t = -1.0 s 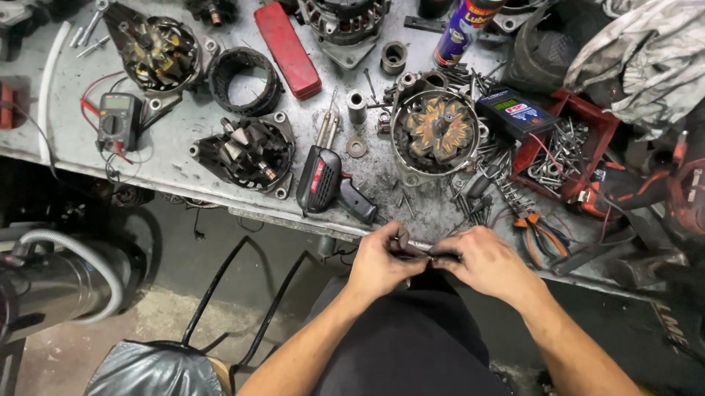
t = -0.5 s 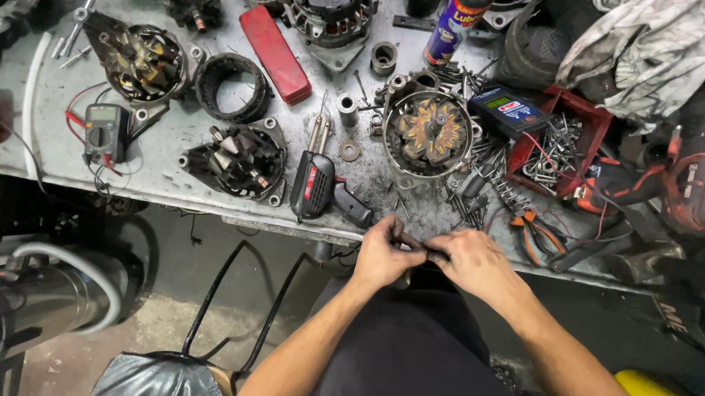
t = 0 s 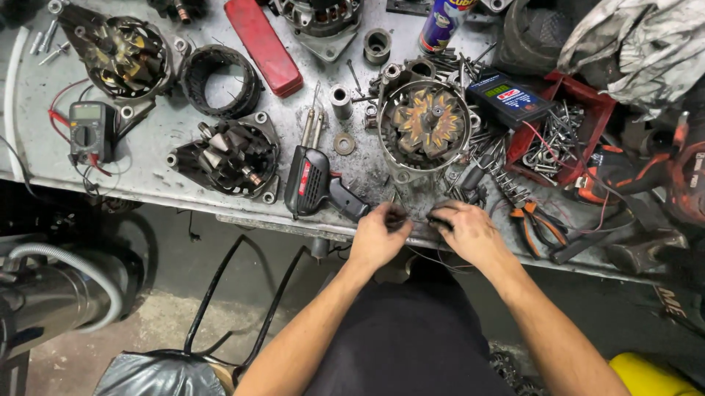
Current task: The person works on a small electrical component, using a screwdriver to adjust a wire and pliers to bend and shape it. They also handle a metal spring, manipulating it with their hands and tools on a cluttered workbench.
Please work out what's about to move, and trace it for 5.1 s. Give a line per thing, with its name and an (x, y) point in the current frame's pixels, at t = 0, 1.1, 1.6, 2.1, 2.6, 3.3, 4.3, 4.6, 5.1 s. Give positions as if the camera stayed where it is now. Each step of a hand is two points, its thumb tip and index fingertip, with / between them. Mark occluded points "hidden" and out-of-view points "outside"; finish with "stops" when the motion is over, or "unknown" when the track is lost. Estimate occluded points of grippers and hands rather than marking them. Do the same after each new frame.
small electrical component with wires: (397, 222) (410, 225) (411, 223) (413, 231) (414, 225) (419, 218) (436, 210) (475, 175) (474, 218)
thin screwdriver with dark and red handle: hidden hidden hidden hidden hidden hidden (583, 198) (604, 151) (484, 196)
left hand: (412, 225)/(403, 218) (404, 232)/(403, 223) (414, 229)/(403, 216) (400, 242)/(402, 235) (401, 234)/(406, 226) (410, 229)/(412, 217) (427, 213)/(433, 206) (468, 182)/(471, 173) (465, 226)/(468, 217)
right hand: (438, 228)/(432, 216) (420, 236)/(420, 215) (416, 228)/(414, 220) (421, 227)/(422, 220) (426, 231)/(425, 222) (427, 223)/(424, 212) (572, 186)/(591, 178) (620, 162)/(649, 151) (489, 224)/(485, 211)

